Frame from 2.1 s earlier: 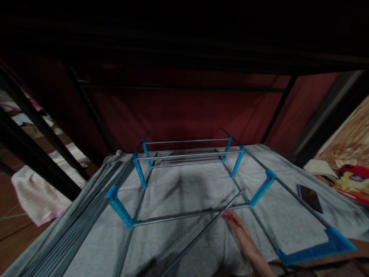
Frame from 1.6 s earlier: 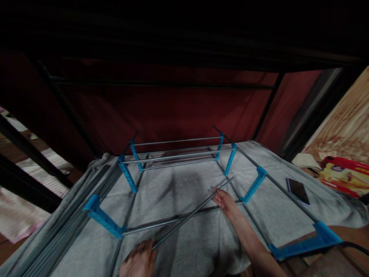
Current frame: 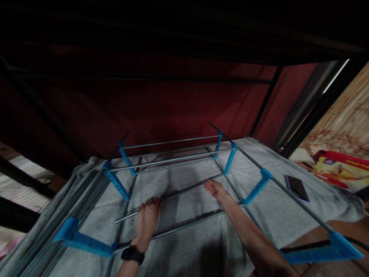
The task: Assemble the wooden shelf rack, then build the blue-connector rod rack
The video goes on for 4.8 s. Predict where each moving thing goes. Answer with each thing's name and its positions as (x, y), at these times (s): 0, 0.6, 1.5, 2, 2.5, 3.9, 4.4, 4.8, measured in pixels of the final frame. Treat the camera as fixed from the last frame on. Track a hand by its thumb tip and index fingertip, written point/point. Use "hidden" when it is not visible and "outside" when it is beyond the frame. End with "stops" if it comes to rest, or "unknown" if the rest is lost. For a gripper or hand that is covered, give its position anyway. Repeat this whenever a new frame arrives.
gray metal rod: (176, 195) (176, 185) (176, 186) (177, 187) (178, 185) (173, 189) (171, 191) (167, 189)
left hand: (159, 202)/(159, 202) (163, 193)/(165, 190) (172, 191)/(172, 188) (177, 190)/(176, 188) (186, 186)/(189, 183) (164, 272)/(169, 248) outside/(12, 250) unknown
right hand: (207, 181)/(208, 181) (223, 185)/(222, 181) (226, 192)/(228, 184) (227, 188)/(230, 181) (224, 180)/(224, 172) unknown

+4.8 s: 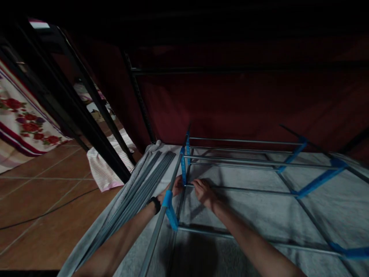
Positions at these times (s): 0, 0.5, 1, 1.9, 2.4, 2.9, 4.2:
right hand: (196, 190)/(190, 185) (188, 187)/(185, 185) (188, 187)/(185, 188) stops

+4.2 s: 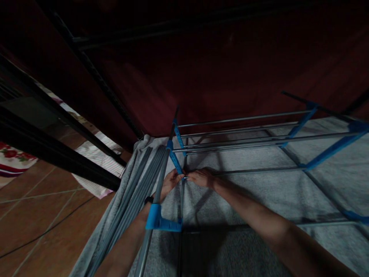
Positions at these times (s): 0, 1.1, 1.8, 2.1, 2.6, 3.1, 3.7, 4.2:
left hand: (186, 176)/(186, 174) (186, 176)/(187, 174) (186, 175)/(186, 173) (187, 176)/(185, 173) (181, 193)/(180, 187) (182, 238)/(181, 227) (185, 234)/(184, 226) (186, 235)/(186, 225)
right hand: (188, 179)/(187, 180) (194, 180)/(196, 178) (197, 179)/(198, 177) (196, 179)/(197, 177) (226, 230)/(222, 219) (226, 234)/(220, 232) (226, 233)/(218, 228) (220, 235)/(219, 233)

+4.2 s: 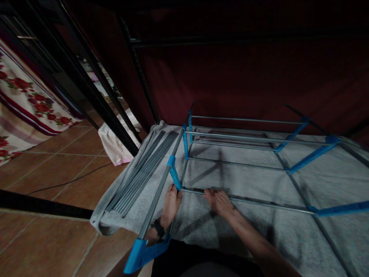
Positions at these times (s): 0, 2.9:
right hand: (205, 196)/(206, 197) (320, 228)/(327, 221)

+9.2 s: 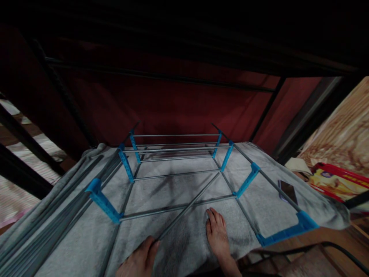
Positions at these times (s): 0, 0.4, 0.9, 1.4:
gray metal rod: (182, 215) (178, 206) (176, 197) (175, 185)
left hand: (154, 242)/(158, 241) (165, 222)/(164, 231) (172, 201)/(172, 205) (173, 188)/(173, 188)

